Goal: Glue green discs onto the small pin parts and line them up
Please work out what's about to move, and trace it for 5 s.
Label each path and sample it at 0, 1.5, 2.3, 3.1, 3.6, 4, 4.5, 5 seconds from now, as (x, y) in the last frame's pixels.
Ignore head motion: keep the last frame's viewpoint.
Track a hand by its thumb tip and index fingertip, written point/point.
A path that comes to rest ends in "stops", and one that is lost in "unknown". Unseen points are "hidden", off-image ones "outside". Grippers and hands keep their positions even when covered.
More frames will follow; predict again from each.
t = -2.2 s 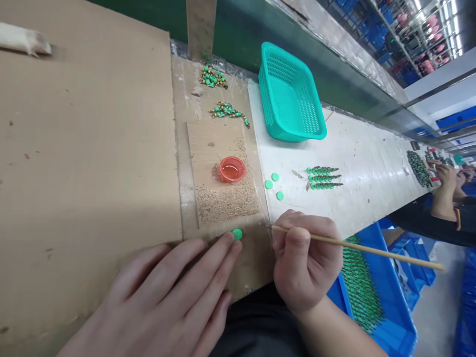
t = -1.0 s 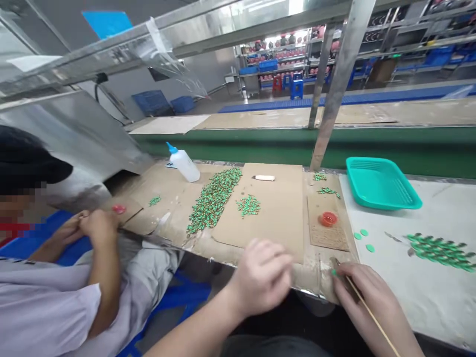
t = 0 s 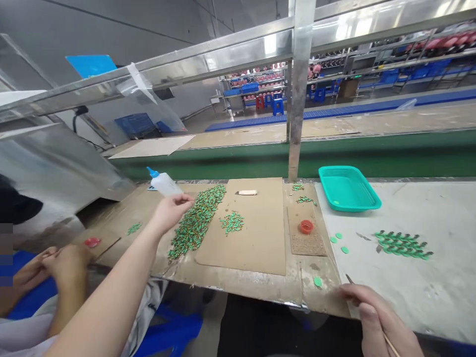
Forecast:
thin wooden glue applicator: (374, 318) (366, 290) (356, 260) (355, 271) (352, 267) (338, 261) (352, 259) (342, 254)
green disc: (318, 282) (318, 282) (318, 282) hidden hidden hidden (326, 277) (326, 276)
left hand: (200, 195)/(196, 195) (325, 268)/(316, 267) (319, 269)/(324, 272) (324, 274)/(326, 274) stops
right hand: (358, 299)/(342, 289) (369, 283)/(348, 252) (351, 273)/(348, 276) (336, 272)/(339, 286) (332, 273)/(331, 278) (328, 269)/(321, 266) (332, 268)/(344, 285) (328, 267)/(330, 276)

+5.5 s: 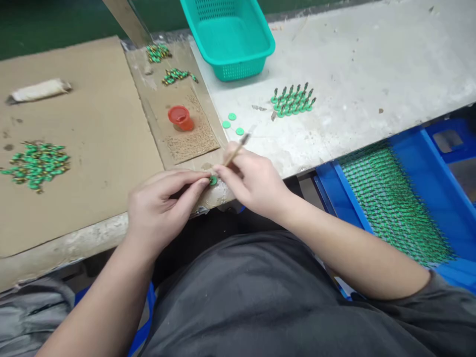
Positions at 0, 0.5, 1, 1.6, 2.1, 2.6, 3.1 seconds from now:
thin wooden glue applicator: (238, 149) (257, 159) (255, 161) (273, 177) (330, 181) (341, 180) (369, 181)
green disc: (213, 180) (179, 205) (166, 213) (229, 150) (319, 107) (324, 104) (324, 104)
green and gold pin part: (210, 178) (156, 189) (133, 194) (225, 140) (320, 99) stops
left hand: (206, 180)/(211, 179) (152, 174)/(177, 184) unknown
right hand: (214, 167)/(222, 177) (228, 166)/(240, 180) (226, 169)/(237, 181) (252, 180)/(256, 192) (312, 182)/(312, 193) (329, 179)/(325, 186) (365, 185)/(344, 184)

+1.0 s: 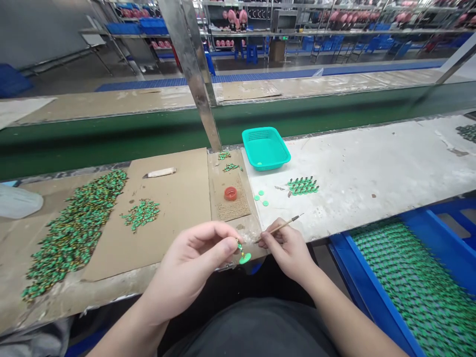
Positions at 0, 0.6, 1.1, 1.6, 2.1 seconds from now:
thin wooden glue applicator: (279, 228) (292, 241) (339, 251) (349, 251) (363, 256)
green disc: (245, 259) (265, 221) (323, 192) stops
green and gold pin part: (240, 248) (264, 216) (323, 187) stops
left hand: (240, 238)/(239, 248) (264, 216)/(257, 219) (319, 185)/(319, 188) (316, 171)/(311, 170) (268, 190)/(262, 183)
right hand: (260, 232)/(265, 242) (276, 243)/(278, 253) (323, 250)/(324, 260) (338, 249)/(335, 255) (359, 258)/(345, 255)

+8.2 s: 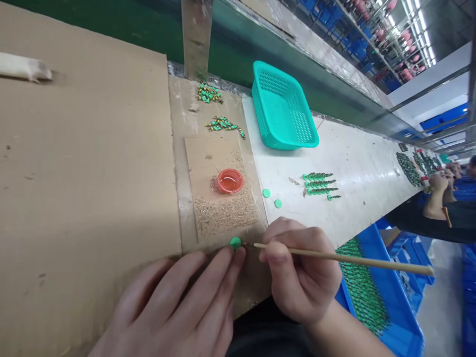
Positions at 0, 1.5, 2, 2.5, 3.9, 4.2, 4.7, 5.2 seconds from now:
thin wooden glue applicator: (338, 258) (272, 155) (288, 155) (328, 240) (316, 258) (312, 247) (309, 240) (315, 236)
left hand: (230, 308)/(239, 269) (230, 290)/(242, 256) unknown
right hand: (272, 247)/(269, 258) (236, 166)/(240, 187) (243, 166)/(245, 187) (265, 235)/(269, 244) (257, 250)/(257, 264) (254, 248)/(257, 256) (262, 245)/(261, 242) (277, 239)/(274, 238)

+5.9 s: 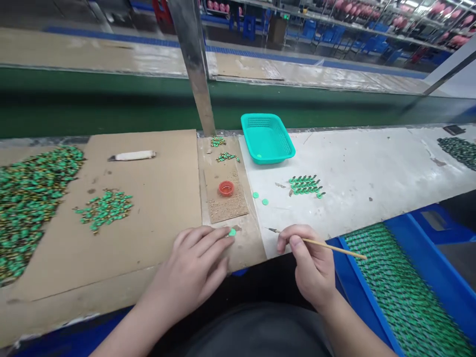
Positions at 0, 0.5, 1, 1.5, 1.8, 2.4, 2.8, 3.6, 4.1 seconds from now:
thin wooden glue applicator: (318, 243) (302, 256) (287, 258) (293, 257) (274, 284) (289, 268) (290, 264) (283, 265) (277, 217)
green and gold pin part: hidden hidden hidden hidden (134, 239) (241, 256) (250, 251) (239, 268) (233, 231)
left hand: (220, 254)/(233, 241) (110, 260)/(131, 246) (62, 212)/(48, 201) (25, 197)/(24, 194) (133, 221)/(130, 215) (238, 248)/(231, 234) (260, 260)/(247, 247) (238, 273)/(232, 263) (232, 234)/(235, 232)
right hand: (290, 236)/(278, 240) (287, 249)/(273, 246) (271, 257)/(261, 255) (275, 251)/(266, 252) (239, 266)/(229, 270) (252, 262)/(250, 263) (255, 252)/(249, 253) (245, 271)/(250, 265) (271, 224)/(275, 219)

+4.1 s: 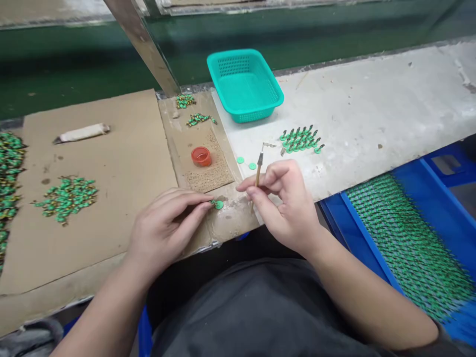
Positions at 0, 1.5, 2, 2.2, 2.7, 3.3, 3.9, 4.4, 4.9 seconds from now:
thin wooden glue applicator: (257, 178) (256, 177) (237, 172) (233, 175) (221, 179) (238, 190) (226, 201) (276, 184) (268, 195)
green disc: (219, 204) (223, 203) (221, 204) hidden hidden hidden hidden (203, 207) (184, 258)
green and gold pin part: (213, 202) (223, 203) hidden hidden hidden hidden hidden (188, 205) (142, 256)
left hand: (211, 206)/(216, 203) (217, 210)/(222, 205) (216, 207)/(220, 205) (215, 208)/(220, 206) (215, 207)/(221, 208) (216, 207)/(221, 205) (212, 207)/(221, 208) (179, 202)/(186, 201) (123, 245)/(160, 243)
right hand: (252, 188)/(254, 181) (229, 198)/(237, 210) (214, 197)/(225, 209) (213, 196)/(221, 207) (209, 200)/(216, 209) (213, 206)/(218, 213) (207, 209)/(212, 215) (243, 200)/(251, 212) (242, 202)/(244, 218)

